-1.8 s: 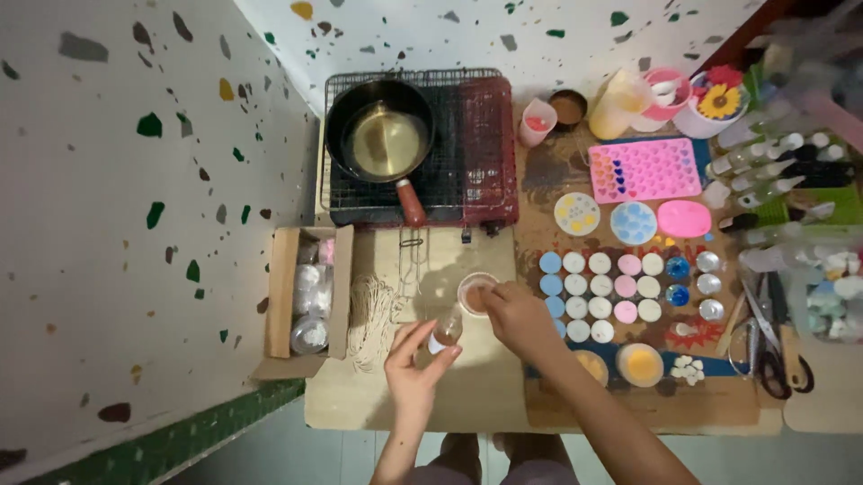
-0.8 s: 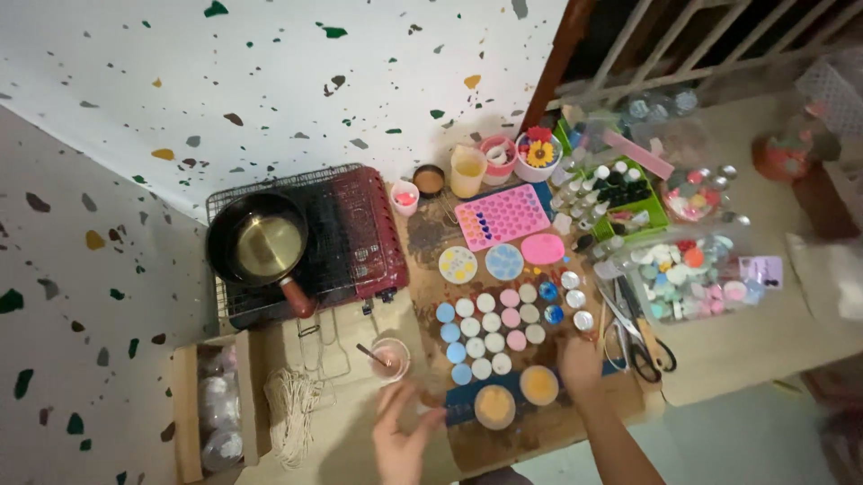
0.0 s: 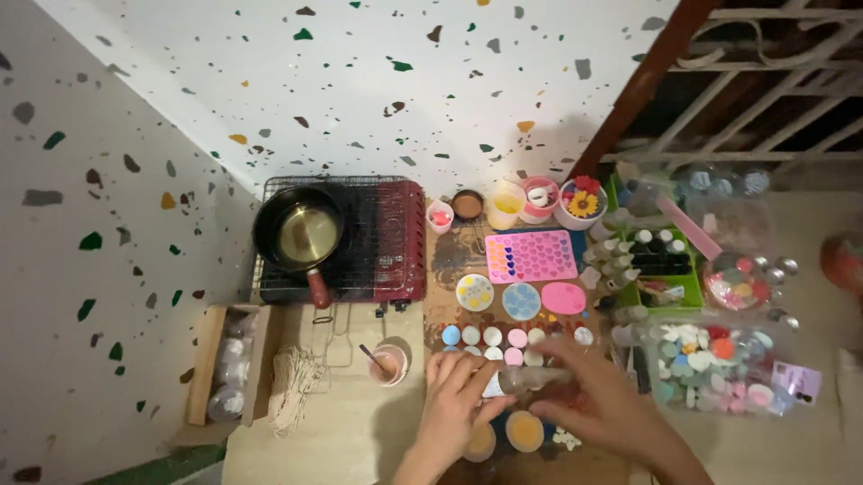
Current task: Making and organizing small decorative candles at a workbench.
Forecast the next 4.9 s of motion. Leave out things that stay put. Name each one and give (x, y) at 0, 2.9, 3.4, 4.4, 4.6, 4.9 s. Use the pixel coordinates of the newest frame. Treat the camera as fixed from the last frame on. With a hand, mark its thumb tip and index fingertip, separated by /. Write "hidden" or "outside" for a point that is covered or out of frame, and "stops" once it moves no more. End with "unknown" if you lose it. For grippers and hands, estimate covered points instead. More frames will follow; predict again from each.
left hand: (515, 400)/(502, 363) (379, 441)/(380, 452) (411, 377)/(376, 350) (407, 377)/(396, 351) stops
right hand: (539, 402)/(536, 351) (497, 331)/(501, 316) (381, 373)/(377, 368) (383, 378)/(387, 371) (381, 373)/(385, 372) (374, 377)/(385, 380)

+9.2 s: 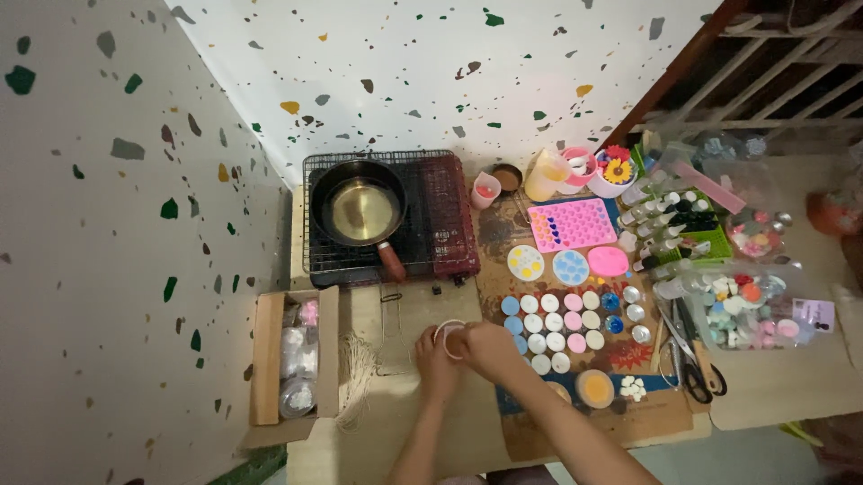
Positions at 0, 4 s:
right hand: (457, 352)/(460, 345) (780, 215)/(766, 213)

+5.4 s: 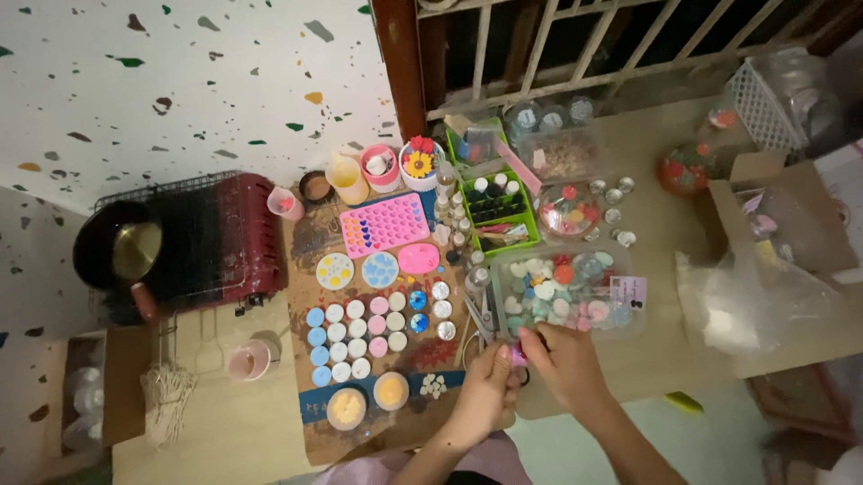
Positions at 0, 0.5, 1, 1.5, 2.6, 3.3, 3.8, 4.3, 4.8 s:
red dye bottle with black cap: (518, 354) (505, 352) (510, 369) (513, 377) (634, 271) (584, 223) (468, 307) (457, 325) (470, 341)
left hand: (505, 348)/(520, 364) (493, 348)/(496, 361) (501, 349)/(514, 380) (510, 355)/(517, 377) (361, 313)/(390, 301) (374, 299)/(396, 293) (410, 306)/(447, 300) (464, 345)/(459, 325) (481, 355)/(466, 335)
right hand: (523, 339)/(533, 358) (525, 373)/(514, 330) (532, 368)/(520, 350) (539, 365)/(538, 361) (602, 300)/(589, 285) (570, 272)/(558, 266) (489, 287)/(481, 288) (466, 304)/(488, 322) (480, 312)/(500, 331)

